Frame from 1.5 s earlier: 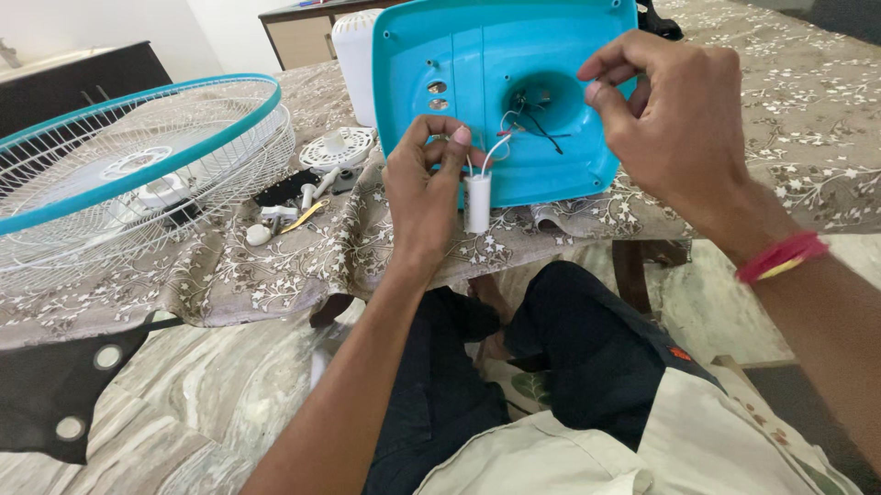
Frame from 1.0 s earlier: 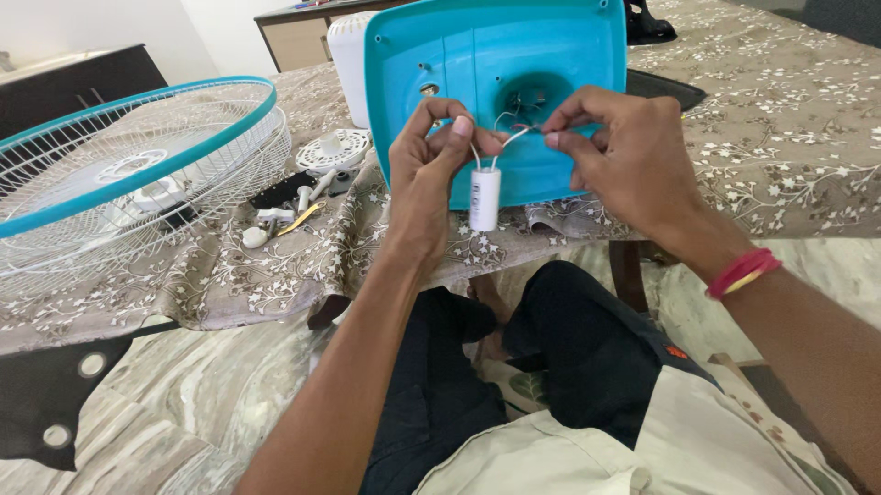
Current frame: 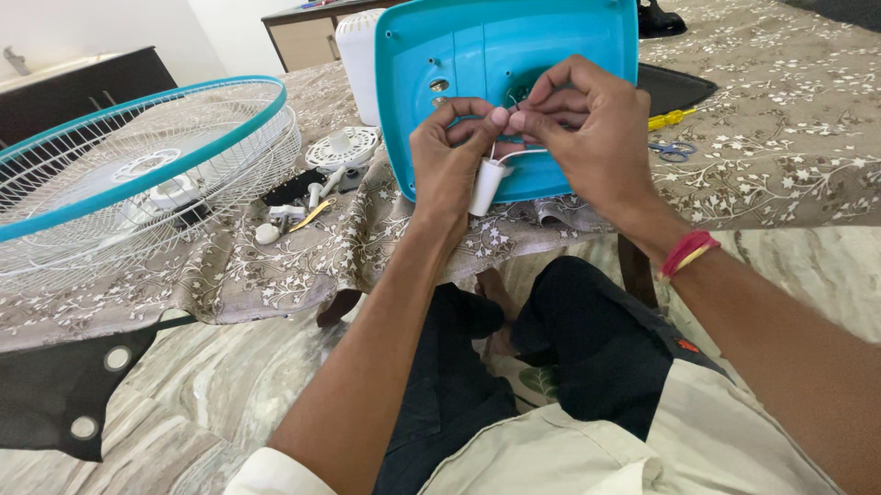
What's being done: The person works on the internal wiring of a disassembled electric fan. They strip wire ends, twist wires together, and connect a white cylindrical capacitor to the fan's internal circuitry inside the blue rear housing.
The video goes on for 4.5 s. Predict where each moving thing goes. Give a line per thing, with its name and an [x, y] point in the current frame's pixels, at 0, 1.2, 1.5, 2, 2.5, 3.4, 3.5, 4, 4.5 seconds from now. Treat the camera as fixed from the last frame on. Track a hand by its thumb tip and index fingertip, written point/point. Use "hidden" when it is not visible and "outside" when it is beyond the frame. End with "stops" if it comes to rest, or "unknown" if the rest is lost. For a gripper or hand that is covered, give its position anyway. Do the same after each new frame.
left hand: [503, 112]/[495, 109] [499, 112]/[503, 112] [502, 114]/[507, 114] [503, 116]/[511, 119] [514, 123]/[520, 125] [527, 132]/[523, 126] [529, 135]/[522, 128] [522, 131]/[516, 127] [516, 131]/[509, 131]
right hand: [518, 111]/[534, 101] [516, 115]/[527, 84] [515, 120]/[531, 87] [523, 113]/[508, 93] [529, 119]/[529, 106] [535, 139]/[547, 125] [535, 140]/[547, 126] [533, 134]/[539, 121] [541, 126]/[533, 115]

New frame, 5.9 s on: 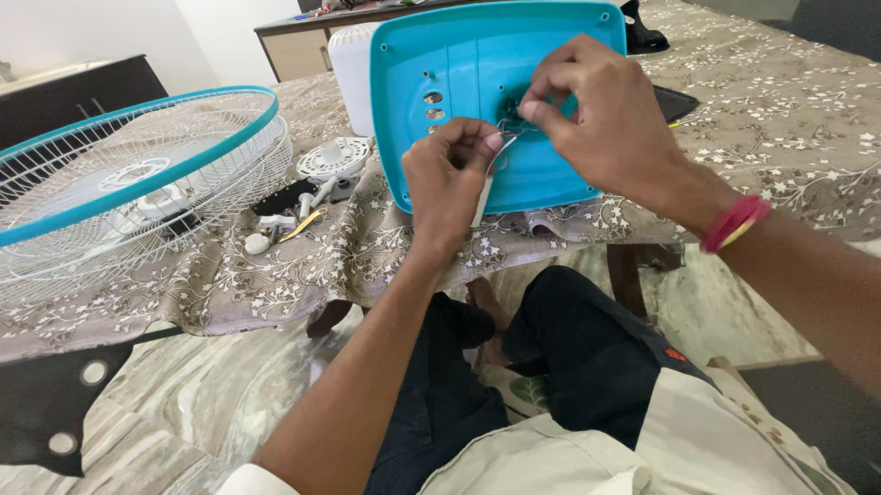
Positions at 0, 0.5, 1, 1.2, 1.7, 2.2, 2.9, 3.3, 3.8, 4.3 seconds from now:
left hand: [499, 139]/[495, 135] [500, 136]/[494, 135] [493, 132]/[486, 128] [492, 132]/[483, 130] [501, 133]/[494, 131] [501, 135]/[492, 133] [506, 136]/[498, 131] [497, 130]/[491, 132] [473, 119]/[479, 125] [455, 111]/[467, 124]
right hand: [529, 113]/[536, 105] [511, 137]/[517, 124] [529, 91]/[533, 139] [525, 122]/[518, 104] [508, 132]/[516, 117] [519, 128]/[529, 107] [518, 119]/[526, 144] [512, 137]/[511, 116] [517, 155]/[522, 146] [534, 150]/[547, 153]

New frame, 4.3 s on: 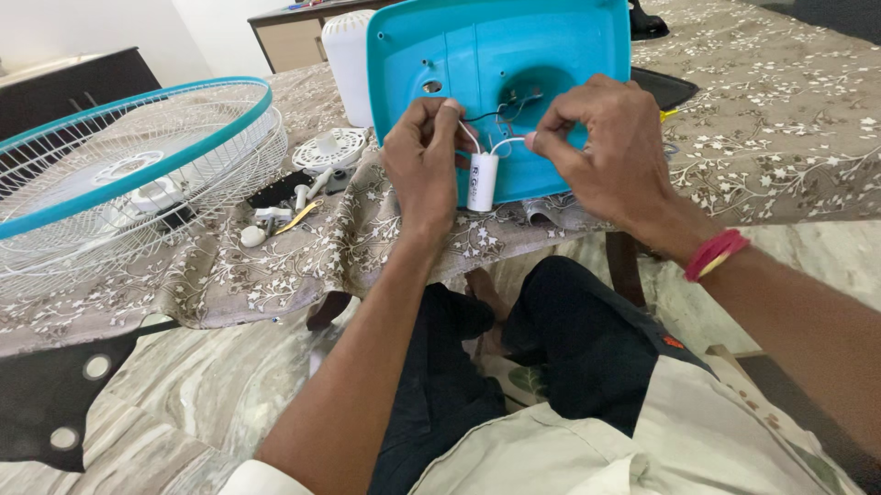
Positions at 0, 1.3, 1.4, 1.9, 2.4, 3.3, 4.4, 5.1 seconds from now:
white cylindrical capacitor: [482, 182] [490, 183] [491, 185] [544, 125] [536, 149] [532, 112] [541, 84] [513, 93]
thin fan wire bundle: [496, 111] [495, 112] [495, 112] [494, 114] [495, 112] [489, 121] hidden [510, 130]
left hand: [451, 101]/[464, 114] [458, 103]/[464, 112] [458, 105]/[464, 111] [456, 121]/[464, 119] [452, 114]/[460, 120] [521, 130]/[493, 109] [519, 94]/[501, 77] [498, 102]/[482, 84]
right hand: [532, 140]/[545, 143] [483, 184]/[543, 104] [481, 193]/[537, 112] [530, 141]/[548, 90] [519, 170]/[527, 130] [509, 129]/[532, 92] [513, 122]/[507, 109] [529, 99]/[519, 79]

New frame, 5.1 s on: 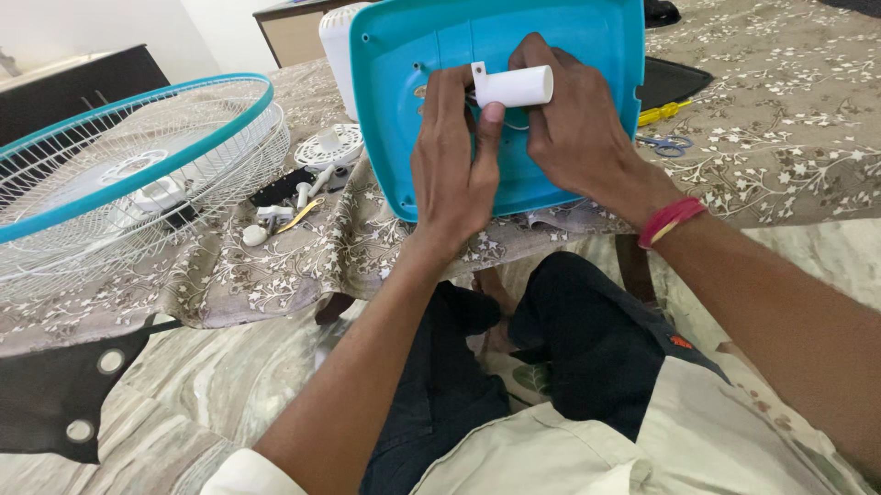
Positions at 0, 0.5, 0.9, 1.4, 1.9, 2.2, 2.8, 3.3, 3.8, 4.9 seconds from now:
white cylindrical capacitor: [515, 87] [563, 96] [653, 101] [655, 161] [639, 162] [594, 190] [584, 224] [598, 218] [601, 225] [601, 225]
blue plastic fan housing: [498, 104] [526, 92] [608, 80] [620, 74] [613, 83] [550, 93] [534, 112] [517, 100] [504, 117] [507, 117]
thin fan wire bundle: [512, 125] [563, 100] [598, 83] [636, 64] [620, 80] [556, 104] [544, 124] [540, 103] [536, 110] [535, 116]
left hand: [499, 96]/[483, 78] [546, 92]/[531, 73] [632, 102]/[623, 62] [629, 145]/[659, 119] [591, 70]/[589, 62] outside/[384, 12] [397, 56]/[412, 70] [438, 44]/[457, 59] [445, 40]/[463, 54] [415, 36]/[437, 53]
right hand: [532, 93]/[521, 72] [564, 101]/[561, 71] [633, 56]/[639, 56] [638, 43]/[642, 49] [639, 44]/[637, 48] [591, 68]/[584, 68] [567, 62]/[563, 68] [560, 6]/[549, 37] [556, 25]/[536, 32] [545, 30]/[540, 46]

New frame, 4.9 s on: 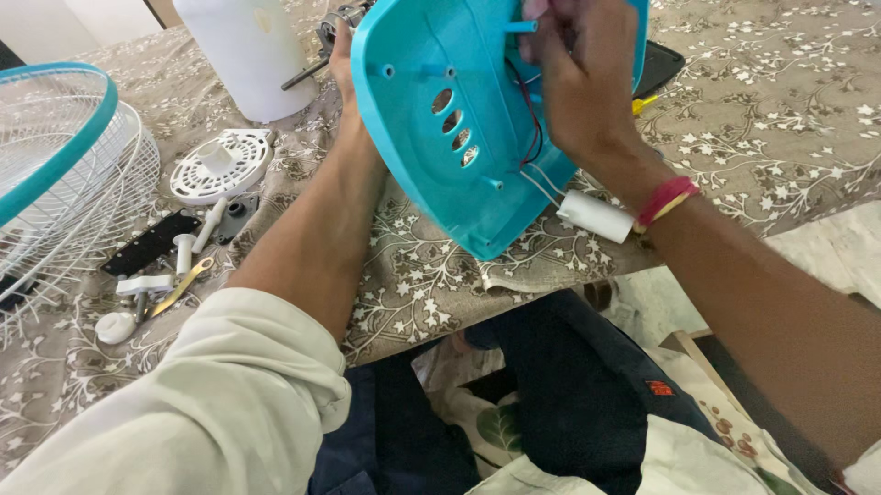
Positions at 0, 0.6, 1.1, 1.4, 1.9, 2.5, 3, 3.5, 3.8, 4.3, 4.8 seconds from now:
white cylindrical capacitor: [596, 216] [586, 221] [616, 189] stops
blue plastic fan housing: [498, 103] [490, 101] [514, 94] [529, 87] [547, 92] [556, 70] stops
thin fan wire bundle: [529, 102] [518, 112] [529, 112] [540, 116] [549, 148] [585, 145] [580, 144] [581, 143] [571, 139] [568, 128] [565, 117]
black switch assembly with white buttons: [151, 243] [151, 243] [151, 243] [151, 243] [151, 243] [275, 194] [305, 182] [346, 116] [428, 73] [549, 80] [523, 69]
left hand: [403, 17]/[427, 34] [408, 23]/[431, 40] [356, 20]/[369, 37] [483, 75]/outside [447, 99]/[428, 45] [335, 166]/[344, 156] [287, 206]/[286, 201] [350, 123]/[333, 102] [462, 75]/[390, 48] [576, 64]/[512, 35] [532, 74]/[492, 54]
right hand: [538, 9]/[533, 27] [528, 28]/[522, 36] [565, 21]/[562, 36] [536, 68]/[543, 73] [530, 86]/[531, 87] [571, 80]/[566, 79] [565, 80]/[558, 79] [560, 82]/[560, 79] [550, 85]/[559, 70] [560, 59]/[568, 47] [542, 62]/[549, 54]

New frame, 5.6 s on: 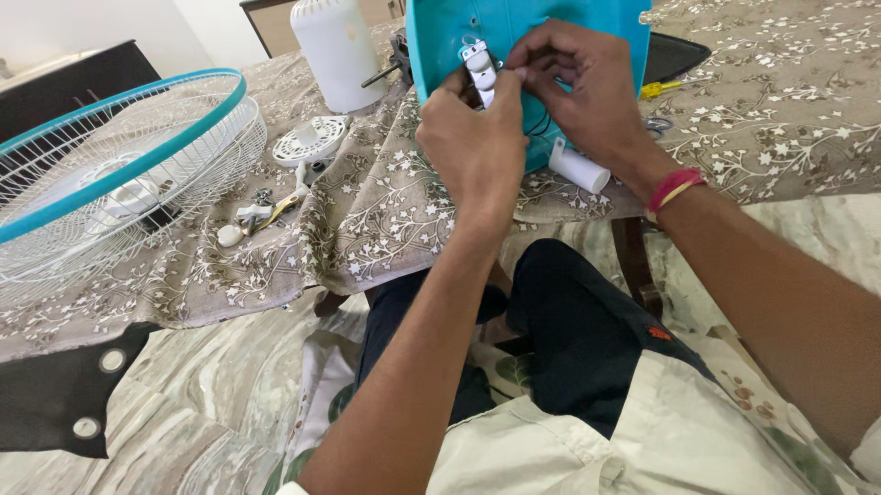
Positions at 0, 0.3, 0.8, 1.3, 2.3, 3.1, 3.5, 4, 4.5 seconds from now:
thin fan wire bundle: [540, 120] [536, 119] [535, 118] [510, 138] [494, 143] [498, 142] [498, 142] [495, 144] [491, 147]
black switch assembly with white buttons: [483, 77] [482, 80] [482, 79] [442, 86] [434, 101] [442, 100] [442, 100] [434, 90] [431, 87]
left hand: [510, 70]/[500, 88] [508, 70]/[490, 82] [506, 71]/[489, 82] [457, 79]/[458, 100] [441, 83]/[454, 100] [445, 85]/[454, 100] [447, 79]/[453, 87] [467, 81]/[433, 111] [456, 82]/[426, 96]
right hand: [519, 75]/[513, 64] [515, 74]/[509, 63] [515, 73]/[508, 66] [480, 77]/[492, 62] [459, 82]/[472, 63] [466, 81]/[479, 58] [465, 85]/[481, 55] [473, 80]/[486, 56] [473, 89]/[483, 61]

